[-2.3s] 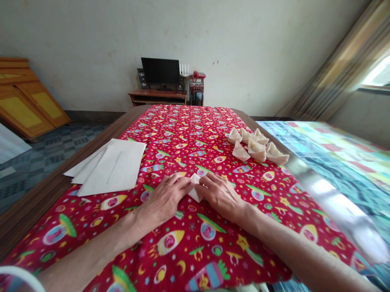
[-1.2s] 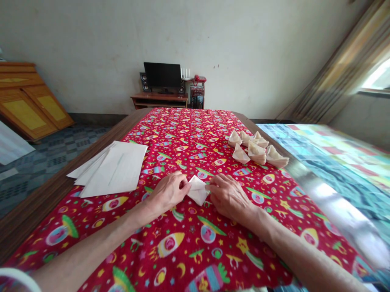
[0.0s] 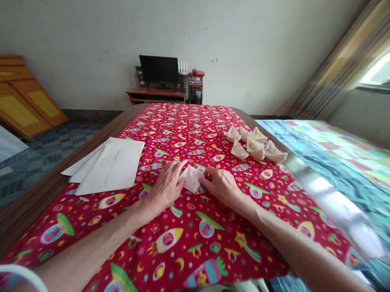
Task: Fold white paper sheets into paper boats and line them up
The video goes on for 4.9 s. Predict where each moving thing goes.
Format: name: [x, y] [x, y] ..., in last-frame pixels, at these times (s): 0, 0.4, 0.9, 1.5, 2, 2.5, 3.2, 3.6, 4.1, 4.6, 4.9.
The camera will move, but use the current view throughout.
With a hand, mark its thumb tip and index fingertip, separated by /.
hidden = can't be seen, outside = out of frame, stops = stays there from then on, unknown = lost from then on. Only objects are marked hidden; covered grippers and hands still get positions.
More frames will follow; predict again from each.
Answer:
left hand: [183, 176]/[189, 161] [182, 180]/[187, 182] [183, 182]/[190, 176] [185, 186]/[190, 187] [182, 177]/[179, 182] [182, 175]/[178, 178] [188, 192]/[195, 177] [189, 192]/[195, 178] [179, 190]/[183, 180] [184, 178]/[191, 172] [187, 177]/[191, 171]
right hand: [202, 177]/[205, 179] [200, 182]/[193, 185] [200, 185]/[193, 186] [199, 191]/[191, 183] [195, 174]/[198, 178] [195, 173]/[200, 176] [194, 173]/[199, 175] [197, 185]/[191, 179] [201, 183]/[196, 179] [193, 178]/[195, 178] [196, 176]/[195, 177]

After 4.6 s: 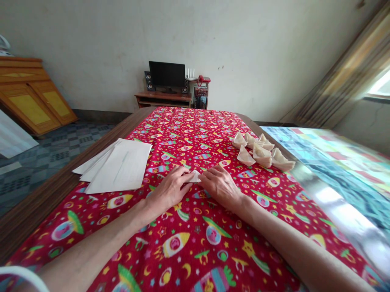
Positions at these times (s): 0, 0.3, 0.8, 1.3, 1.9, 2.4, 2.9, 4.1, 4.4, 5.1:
folded white paper: [194, 177] [194, 177] [194, 175] [199, 181] [200, 186] [200, 186] [200, 186] [197, 179] [203, 182] [201, 187]
left hand: [190, 182]/[198, 176] [193, 181]/[198, 175] [195, 177]/[197, 163] [194, 180]/[204, 170] [193, 187]/[197, 187] [195, 185]/[194, 189] [194, 183]/[190, 187] [191, 179]/[188, 184] [199, 179]/[199, 182] [195, 187]/[195, 189]
right hand: [200, 182]/[202, 182] [203, 180]/[202, 182] [200, 180]/[200, 182] [205, 180]/[205, 183] [209, 188]/[204, 182] [206, 186]/[206, 188] [204, 184]/[210, 187] [202, 182]/[203, 173] [207, 178]/[205, 180] [208, 189]/[210, 192]

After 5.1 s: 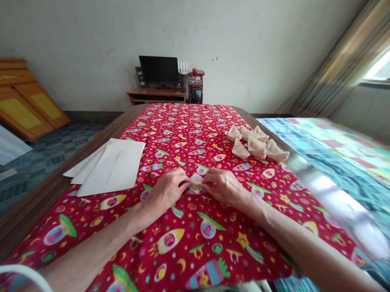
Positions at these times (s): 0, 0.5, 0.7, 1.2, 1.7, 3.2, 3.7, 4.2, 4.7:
folded white paper: [196, 182] [195, 183] [196, 183] [196, 184] [195, 184] [195, 185] [197, 189] [197, 192] [198, 184]
left hand: [190, 183]/[190, 185] [189, 181]/[187, 185] [188, 181]/[186, 185] [187, 182]/[183, 184] [191, 183]/[189, 185] [188, 176]/[186, 179] [192, 181]/[192, 181] [197, 183]/[197, 184] [195, 174]/[194, 178]

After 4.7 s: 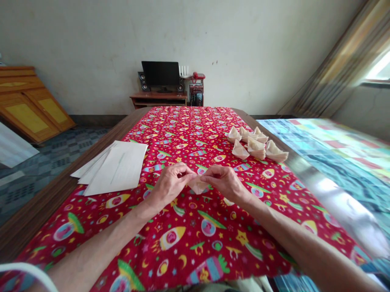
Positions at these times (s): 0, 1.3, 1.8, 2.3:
folded white paper: [198, 184] [201, 173] [199, 175] [195, 176]
left hand: [195, 174]/[195, 178] [186, 178]/[202, 172] [198, 191]/[205, 177] [186, 190]/[194, 180]
right hand: [201, 178]/[203, 182] [213, 170]/[214, 173] [207, 178]/[200, 170] [202, 191]/[198, 177]

